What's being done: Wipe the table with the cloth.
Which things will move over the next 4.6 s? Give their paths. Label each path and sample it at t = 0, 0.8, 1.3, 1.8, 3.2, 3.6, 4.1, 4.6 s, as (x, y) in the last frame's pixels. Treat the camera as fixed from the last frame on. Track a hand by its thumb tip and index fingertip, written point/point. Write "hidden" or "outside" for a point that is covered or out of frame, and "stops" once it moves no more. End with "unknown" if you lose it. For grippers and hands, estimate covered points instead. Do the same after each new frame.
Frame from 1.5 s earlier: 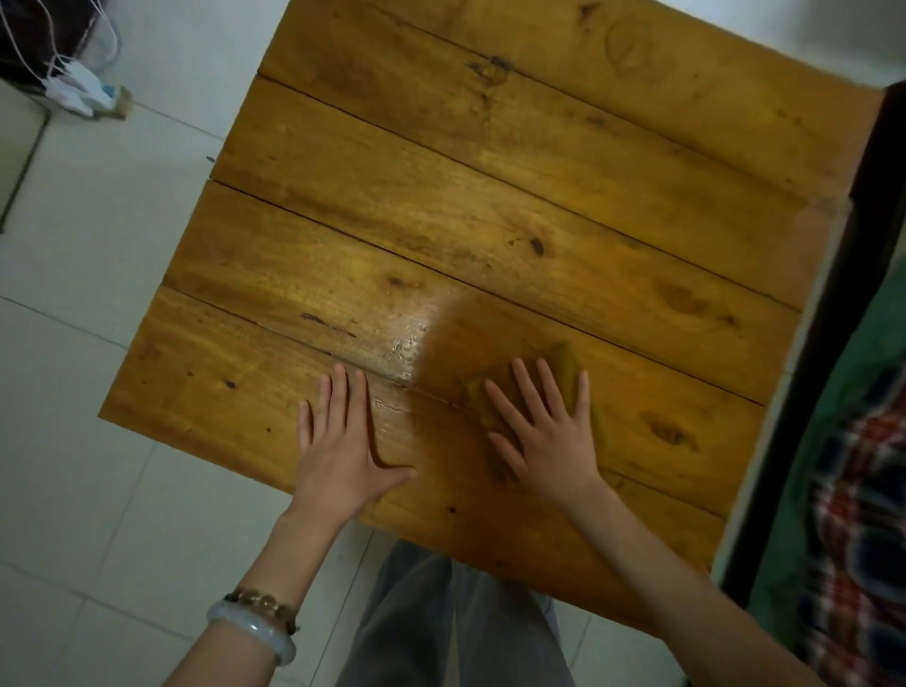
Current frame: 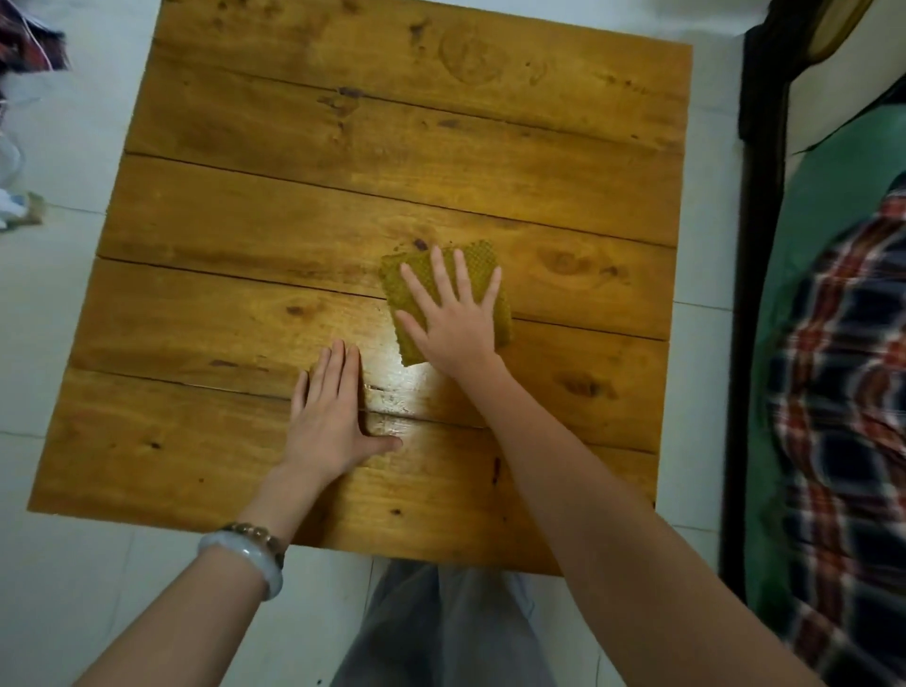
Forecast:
yellow-green textured cloth: (444, 302) (487, 494) (440, 366) (428, 377) (459, 313) (523, 240) (640, 68) (631, 87)
left hand: (408, 441)/(348, 340) (396, 455)/(351, 340) (380, 456)/(351, 340) (374, 454)/(351, 341) (424, 292)/(395, 290) (480, 232)/(477, 235) (603, 46)/(590, 45) (588, 97)/(584, 63)
right hand: (402, 314)/(412, 275) (441, 503)/(454, 447) (392, 372)/(412, 323) (379, 380)/(403, 334) (504, 295)/(507, 297) (572, 212)/(573, 214) (689, 51)/(698, 48) (676, 115)/(677, 90)

